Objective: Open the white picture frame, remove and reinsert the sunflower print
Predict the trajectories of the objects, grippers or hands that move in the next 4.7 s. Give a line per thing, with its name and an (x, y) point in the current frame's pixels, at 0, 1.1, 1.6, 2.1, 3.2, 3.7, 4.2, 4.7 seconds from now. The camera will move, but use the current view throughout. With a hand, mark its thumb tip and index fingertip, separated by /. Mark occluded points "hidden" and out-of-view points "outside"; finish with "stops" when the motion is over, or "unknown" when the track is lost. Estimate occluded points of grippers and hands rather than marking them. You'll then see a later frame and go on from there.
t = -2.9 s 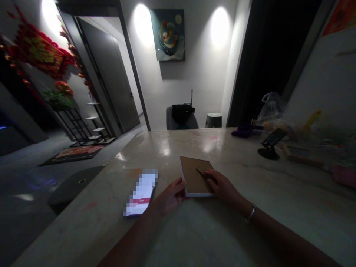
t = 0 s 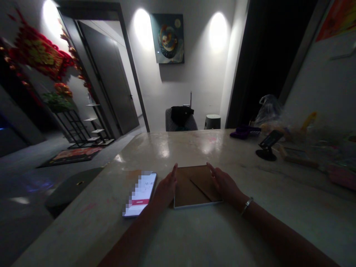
white picture frame: (196, 185) (200, 176) (199, 178) (198, 181) (196, 187) stops
left hand: (174, 181)/(176, 165) (177, 174)/(177, 170) (173, 188)/(181, 177) (177, 184)/(182, 179) (179, 183)/(178, 187) (169, 169)/(176, 186) (172, 172)/(175, 191) (171, 172)/(176, 190)
right hand: (214, 178)/(208, 164) (204, 179)/(199, 172) (212, 179)/(207, 178) (214, 175)/(212, 172) (212, 184)/(212, 180) (213, 167)/(215, 184) (214, 171)/(217, 190) (214, 169)/(215, 189)

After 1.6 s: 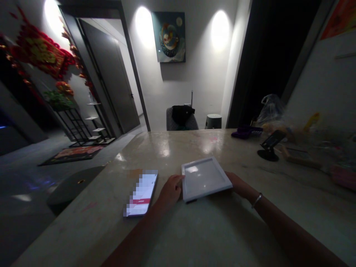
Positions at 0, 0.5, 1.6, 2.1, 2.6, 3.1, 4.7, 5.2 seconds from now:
white picture frame: (204, 178) (202, 182) (201, 187) (199, 188) (199, 188) (199, 188) (193, 191) (192, 189)
left hand: (176, 188)/(185, 177) (181, 184)/(185, 179) (183, 183)/(182, 187) (173, 169)/(181, 186) (176, 172)/(180, 191) (175, 172)/(181, 191) unknown
right hand: (217, 180)/(212, 178) (219, 175)/(216, 172) (216, 185)/(216, 180) (219, 168)/(221, 185) (221, 171)/(223, 191) (220, 170)/(221, 189) (209, 180)/(200, 177) (208, 183)/(202, 178)

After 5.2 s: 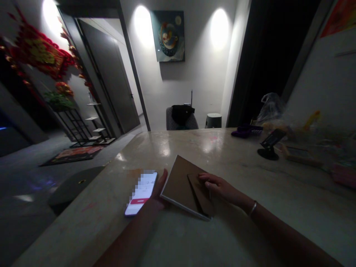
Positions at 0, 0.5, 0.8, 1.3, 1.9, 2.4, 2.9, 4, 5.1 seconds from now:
white picture frame: (189, 190) (195, 186) (198, 181) (199, 179) (193, 193) (193, 194) (194, 189) (195, 186) (197, 190)
brown backing board: (190, 187) (195, 183) (197, 179) (199, 177) (192, 191) (193, 192) (194, 187) (195, 183) (196, 187)
left hand: (171, 170)/(183, 175) (179, 173)/(187, 173) (181, 176)/(188, 173) (185, 189)/(184, 172) (175, 171)/(179, 169) (174, 171)/(176, 169) (177, 172)/(182, 172) (178, 173)/(187, 174) (177, 180)/(179, 167)
right hand: (205, 184)/(199, 179) (201, 194)/(197, 179) (204, 186)/(202, 175) (206, 182)/(204, 175) (203, 192)/(197, 184) (202, 195)/(196, 185) (203, 190)/(199, 182) (203, 187)/(201, 181) (204, 190)/(201, 184)

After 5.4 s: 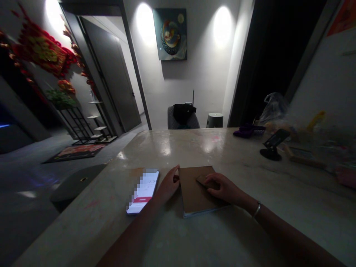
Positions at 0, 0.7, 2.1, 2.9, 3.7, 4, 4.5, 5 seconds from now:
white picture frame: (201, 191) (198, 193) (198, 188) (197, 188) (196, 184) (197, 182) (196, 181) (198, 183)
brown backing board: (201, 188) (199, 176) (233, 165) stops
sunflower print: hidden (197, 194) (197, 188) (197, 187) (196, 183) (196, 183) (196, 180) (198, 183)
left hand: (181, 179)/(180, 166) (181, 182)/(179, 171) (178, 179)/(176, 174) (177, 181)/(176, 176) (177, 180)/(175, 171) (177, 185)/(182, 176) (177, 182)/(174, 169) (184, 186)/(188, 176)
right hand: (210, 190)/(206, 184) (210, 180)/(209, 177) (235, 170)/(235, 171) (221, 174)/(222, 181) (213, 182)/(210, 180) (216, 183)/(210, 180) (218, 184)/(209, 182) (212, 185)/(208, 184)

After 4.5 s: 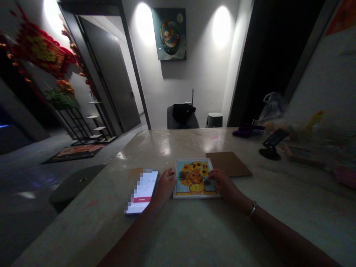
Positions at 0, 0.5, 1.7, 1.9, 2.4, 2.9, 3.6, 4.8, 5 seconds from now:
white picture frame: (195, 179) (198, 181) (200, 181) (204, 181) stops
sunflower print: (195, 178) (197, 180) (199, 179) (203, 179) (205, 180) (206, 181) (209, 180) (208, 180) (206, 178)
left hand: (176, 180)/(173, 168) (183, 183)/(187, 174) (184, 179)/(187, 175) (187, 179)/(191, 175) (188, 180)/(192, 176) (189, 179)/(191, 176) (193, 177)/(186, 168) (190, 178)/(184, 168) (190, 179)/(184, 168)
right hand: (217, 182)/(208, 180) (211, 182)/(207, 182) (202, 193)/(200, 181) (199, 201)/(194, 184) (199, 198)/(195, 185) (201, 196)/(196, 186) (194, 199)/(193, 181) (196, 195)/(195, 189) (199, 187)/(200, 193)

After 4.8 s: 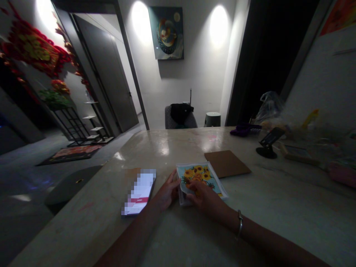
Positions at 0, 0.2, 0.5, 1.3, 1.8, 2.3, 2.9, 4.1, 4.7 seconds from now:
sunflower print: (200, 181) (198, 179) (196, 178) (194, 167) (194, 170) (196, 183) (196, 183) (193, 184) (193, 185)
left hand: (183, 179)/(178, 169) (183, 179)/(178, 168) (183, 182)/(179, 171) (183, 183)/(185, 178) (177, 177)/(173, 168) (177, 182)/(175, 171) (179, 186)/(181, 175) (179, 186)/(180, 178) (183, 206)/(179, 180)
right hand: (189, 196)/(188, 190) (192, 187)/(193, 194) (196, 181)/(199, 188) (211, 167)/(211, 170) (211, 170)/(211, 165) (211, 177)/(211, 176) (211, 180)/(210, 177) (208, 181)/(203, 175) (211, 201)/(206, 178)

